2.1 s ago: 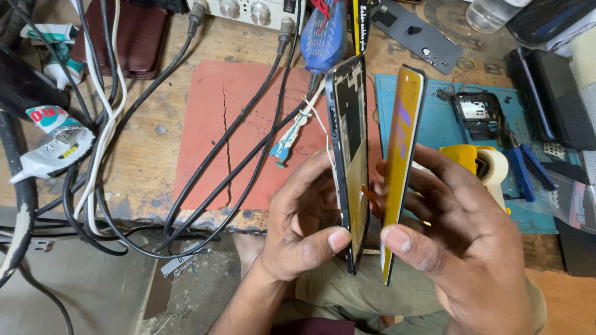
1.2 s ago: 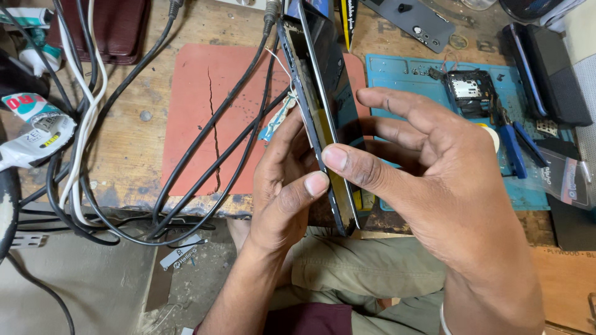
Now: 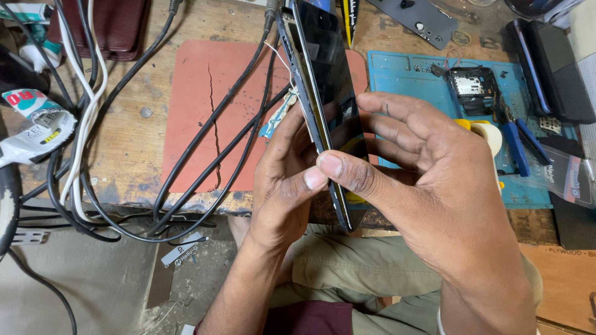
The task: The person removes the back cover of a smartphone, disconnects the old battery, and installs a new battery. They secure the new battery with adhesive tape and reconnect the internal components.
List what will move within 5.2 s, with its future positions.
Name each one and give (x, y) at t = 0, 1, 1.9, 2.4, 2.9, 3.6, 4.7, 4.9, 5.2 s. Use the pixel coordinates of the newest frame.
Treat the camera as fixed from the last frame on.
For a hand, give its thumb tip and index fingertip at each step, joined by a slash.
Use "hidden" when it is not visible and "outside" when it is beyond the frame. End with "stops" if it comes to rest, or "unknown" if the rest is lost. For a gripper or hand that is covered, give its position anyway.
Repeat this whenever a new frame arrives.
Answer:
smartphone body with exposed circuit board: (309, 126) (307, 125) (309, 128) (297, 130) hidden hidden (290, 141) stops
black phone display panel: (332, 116) (329, 117) (327, 121) (314, 117) (291, 115) (292, 122) (285, 153) stops
left hand: (315, 178)/(313, 98) (317, 180)/(313, 99) (319, 182)/(314, 99) (300, 166)/(307, 95) (240, 140)/(274, 132) (309, 159)/(277, 101) (290, 164)/(282, 138) (286, 165)/(277, 131) (286, 162)/(278, 132)
right hand: (332, 169)/(358, 100) (331, 172)/(355, 107) (332, 174)/(348, 116) (344, 149)/(342, 119) (379, 167)/(374, 142) (371, 198)/(367, 183) (370, 233)/(386, 206) (370, 237)/(388, 210) (373, 237)/(388, 214)

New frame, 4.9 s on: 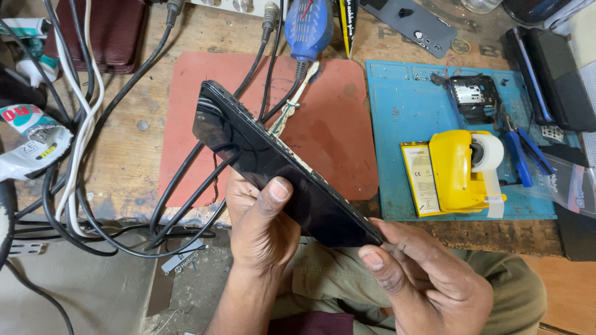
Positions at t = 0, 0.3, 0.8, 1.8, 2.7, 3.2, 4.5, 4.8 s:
smartphone body with exposed circuit board: (285, 156) (286, 157) (290, 159) (297, 164) (375, 225) (383, 238) (388, 243) (391, 237)
left hand: (281, 184)/(273, 148) (281, 182)/(273, 148) (285, 186)/(277, 153) (299, 193)/(281, 158) (356, 260)/(367, 192) (348, 277)/(364, 199) (347, 287)/(376, 195) (363, 276)/(376, 190)
right hand: (370, 255)/(388, 226) (373, 254)/(389, 230) (374, 261)/(386, 237) (359, 254)/(378, 231) (422, 234)/(465, 168) (393, 207)/(409, 154) (394, 218)/(432, 151) (395, 213)/(439, 154)

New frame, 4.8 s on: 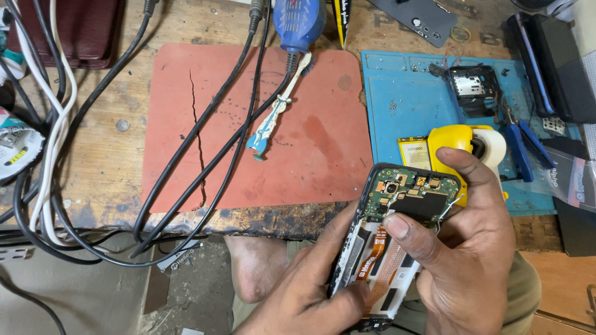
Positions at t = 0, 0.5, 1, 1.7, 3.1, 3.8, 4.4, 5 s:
smartphone body with exposed circuit board: (389, 248) (388, 240) (389, 244) (392, 246) (374, 204) (318, 185) (311, 159) (262, 160)
yellow tape dispenser: (464, 151) (464, 151) (464, 151) (464, 151) (464, 151) (464, 151) (511, 153) (343, 94)
left hand: (360, 291)/(373, 197) (357, 275)/(361, 188) (356, 277)/(363, 195) (358, 279)/(369, 190) (355, 192)/(342, 196) (299, 165)/(300, 166) (290, 140)/(291, 136) (235, 144)/(238, 135)
right hand: (394, 221)/(440, 156) (399, 220)/(421, 167) (396, 228)/(429, 168) (399, 222)/(439, 169) (399, 177)/(401, 155) (473, 175)/(582, 148) (492, 180)/outside (356, 119)/(436, 72)

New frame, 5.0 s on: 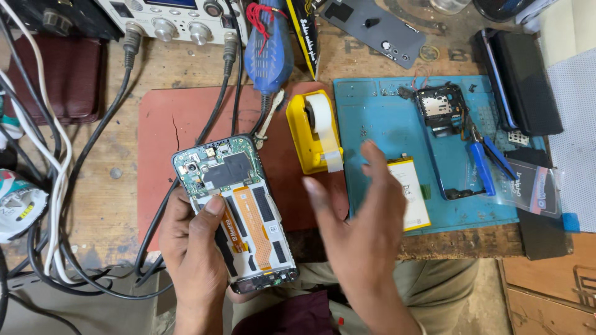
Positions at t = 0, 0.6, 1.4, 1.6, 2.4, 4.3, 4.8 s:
smartphone body with exposed circuit board: (237, 214) (279, 203) (278, 208) (265, 202) (96, 190) (276, 202) (276, 202)
yellow-edged phone battery: (409, 194) (401, 196) (413, 196) (435, 221) (380, 203) stops
left hand: (212, 204)/(214, 194) (274, 217)/(252, 170) (260, 223)/(255, 175) (248, 219)/(238, 175) (93, 224)/(63, 187) (266, 216)/(244, 174) (267, 217)/(244, 174)
right hand: (314, 177)/(377, 141) (391, 220)/(434, 192) (440, 209)/(433, 193) (459, 221)/(457, 212) (435, 207)/(450, 203) unknown

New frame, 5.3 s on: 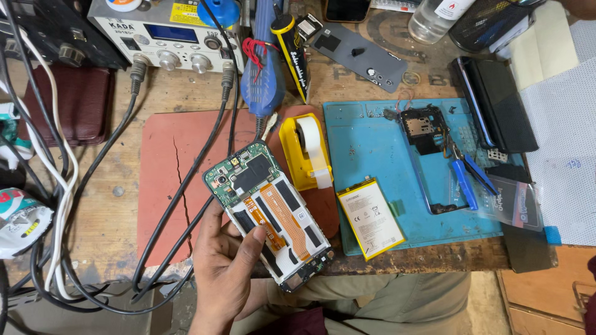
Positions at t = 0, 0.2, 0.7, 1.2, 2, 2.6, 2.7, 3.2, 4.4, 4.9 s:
smartphone body with exposed circuit board: (268, 215) (267, 215) (258, 214) (253, 215) (252, 215) (247, 213) stops
black and teal precision screwdriver: hidden hidden hidden (387, 315) (364, 266) (333, 284) (324, 288) (331, 284) (317, 247) (326, 241)
left hand: (259, 231)/(237, 191) (257, 231)/(235, 189) (245, 230)/(226, 191) (245, 237)/(220, 197) (242, 236)/(217, 197) (237, 231)/(216, 194) (237, 229)/(219, 192) (239, 230)/(220, 192) (241, 233)/(215, 194) (242, 235)/(214, 194)
right hand: (535, 18)/(536, 10) (534, 91)/(534, 78) (439, 291)/(429, 276) (368, 304)/(370, 280) (344, 257)/(350, 240) (324, 269)/(333, 251) (318, 271)/(327, 255) (322, 269)/(334, 255) (303, 231)/(319, 221) (309, 233)/(327, 219)

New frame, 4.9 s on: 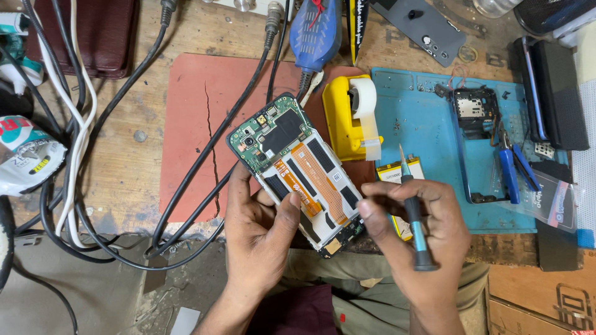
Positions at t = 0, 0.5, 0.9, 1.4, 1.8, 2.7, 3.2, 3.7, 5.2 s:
smartphone body with exposed circuit board: (298, 177) (305, 181) (301, 201) (293, 226) (283, 219) (276, 216) (273, 205) (270, 215) (290, 196)
yellow-edged phone battery: (400, 180) (400, 180) (400, 180) (400, 180) (400, 180) (400, 180) (400, 180) (400, 180) (321, 241)
black and teal precision screwdriver: (414, 216) (428, 212) (423, 225) (413, 241) (489, 245) (510, 235) (520, 245) stops
left hand: (294, 199)/(263, 150) (293, 205)/(263, 152) (277, 225)/(293, 184) (260, 241)/(316, 207) (251, 242)/(318, 190) (241, 235)/(316, 194) (254, 256)/(307, 203) (255, 266)/(303, 200) (270, 236)/(321, 196)
right hand: (368, 205)/(394, 192) (374, 204)/(403, 188) (376, 231)/(399, 203) (369, 251)/(387, 220) (490, 258)/(469, 227) (486, 232)/(512, 226) (301, 304)/(313, 280) (308, 301)/(307, 292) (362, 236)/(366, 211)

